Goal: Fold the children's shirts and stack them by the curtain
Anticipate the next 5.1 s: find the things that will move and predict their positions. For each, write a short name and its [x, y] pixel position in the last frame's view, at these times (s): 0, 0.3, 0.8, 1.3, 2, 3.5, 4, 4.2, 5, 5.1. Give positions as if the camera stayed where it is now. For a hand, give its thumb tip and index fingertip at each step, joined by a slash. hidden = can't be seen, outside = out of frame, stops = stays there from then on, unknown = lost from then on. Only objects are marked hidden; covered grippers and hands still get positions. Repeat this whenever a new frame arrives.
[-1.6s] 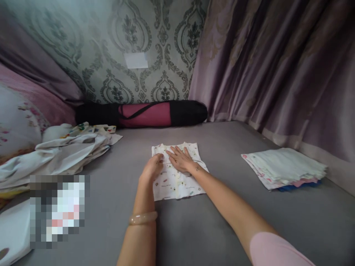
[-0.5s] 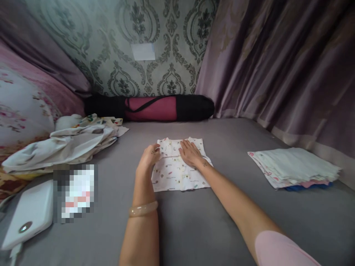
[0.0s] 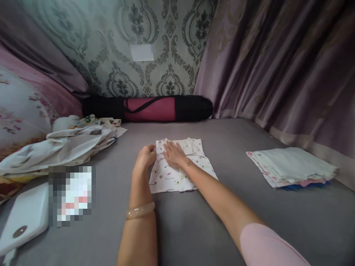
white patterned baby shirt: [179, 166] [180, 166] [182, 168] [182, 169] [182, 169] [183, 167] [183, 166] [185, 166] [189, 172] [186, 167]
left hand: [152, 152]/[156, 147] [157, 151]/[160, 146] [163, 148]/[167, 144] [175, 150]/[172, 142] [172, 150]/[171, 142] [148, 194]/[157, 179] [155, 187]/[164, 184] [156, 185]/[165, 182] [162, 167]/[162, 165] [163, 158]/[162, 158]
right hand: [165, 151]/[165, 143] [166, 150]/[166, 143] [200, 145]/[198, 139] [184, 149]/[179, 143] [193, 143]/[193, 136] [220, 182]/[208, 176] [217, 181]/[203, 180] [221, 179]/[206, 178] [218, 164]/[212, 164] [211, 156]/[207, 156]

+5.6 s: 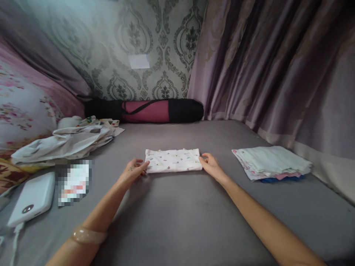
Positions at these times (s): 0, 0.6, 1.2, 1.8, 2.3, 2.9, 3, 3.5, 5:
left hand: [151, 160]/[145, 162] [152, 168]/[147, 166] [169, 160]/[173, 156] [171, 163]/[170, 154] [166, 163]/[165, 153] [156, 161]/[156, 152] [155, 160]/[155, 152] [153, 161]/[155, 154] [152, 154]/[154, 148]
right hand: [199, 157]/[200, 155] [199, 166]/[197, 162] [172, 162]/[171, 153] [174, 163]/[171, 153] [179, 162]/[176, 153] [188, 159]/[186, 151] [186, 158]/[184, 150] [168, 163]/[167, 154] [168, 161]/[167, 151]

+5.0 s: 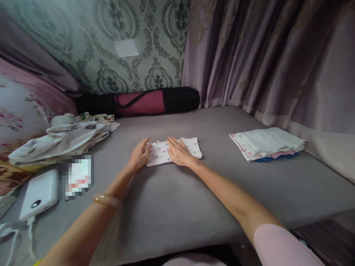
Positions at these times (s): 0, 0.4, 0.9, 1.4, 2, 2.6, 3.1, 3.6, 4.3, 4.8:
white patterned baby shirt: [172, 151] [172, 151] [172, 151] [173, 152] [171, 135] [173, 161] stops
left hand: [151, 145]/[153, 139] [169, 152]/[168, 145] [162, 149]/[160, 143] [157, 146]/[155, 143] [148, 137]/[150, 133] [171, 158]/[173, 151] [171, 157]/[170, 148] [157, 154]/[158, 148] [144, 157]/[147, 152] [149, 157]/[144, 154]
right hand: [167, 150]/[166, 141] [172, 152]/[170, 143] [180, 148]/[179, 141] [190, 143]/[187, 140] [199, 135]/[193, 132] [177, 159]/[173, 150] [179, 156]/[176, 147] [186, 154]/[185, 146] [156, 158]/[154, 149] [169, 153]/[167, 145]

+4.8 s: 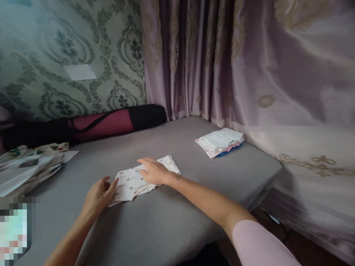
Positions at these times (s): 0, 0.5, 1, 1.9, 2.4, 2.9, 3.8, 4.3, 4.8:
white patterned baby shirt: [142, 180] [147, 177] [149, 175] [227, 128] [226, 129] [226, 127] [219, 134] stops
plain white long-sleeved shirt: [22, 174] [22, 174] [22, 174] [22, 174] [22, 174] [22, 174] [22, 174] [22, 174] outside
left hand: [118, 179]/[112, 178] [125, 180]/[118, 187] [128, 170]/[123, 174] [211, 132]/[209, 131] [215, 136]/[205, 134] [214, 142]/[210, 139] [132, 168]/[129, 162] [110, 166]/[114, 165] outside
right hand: [140, 169]/[137, 161] [171, 162]/[175, 161] [166, 164]/[166, 160] [236, 126]/[233, 124] [236, 131]/[235, 129] [221, 129]/[222, 129] unknown

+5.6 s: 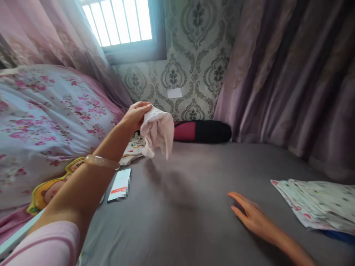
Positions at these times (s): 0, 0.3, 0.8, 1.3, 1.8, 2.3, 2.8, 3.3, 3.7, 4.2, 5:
plain white long-sleeved shirt: [158, 132] [200, 170] [211, 182] [217, 174] [205, 165] [216, 164] [216, 168] [204, 167] [210, 171] [214, 158] [200, 230]
left hand: [153, 107]/[152, 106] [195, 137]/[194, 135] [208, 157]/[208, 161] [232, 138]/[222, 144] [209, 118]/[204, 120] [195, 147]/[194, 141] [189, 142]/[189, 145] [184, 125]/[176, 130] [184, 130]/[182, 134] [164, 132]/[166, 121] [181, 170]/[178, 172]
right hand: [232, 205]/[226, 194] [226, 169]/[223, 160] [226, 161]/[223, 160] [238, 141]/[236, 138] [207, 177]/[208, 168] [240, 143]/[240, 139] [232, 145]/[240, 146] [252, 138]/[248, 139] [250, 132]/[245, 133] [275, 141]/[273, 133] [217, 175]/[220, 179]

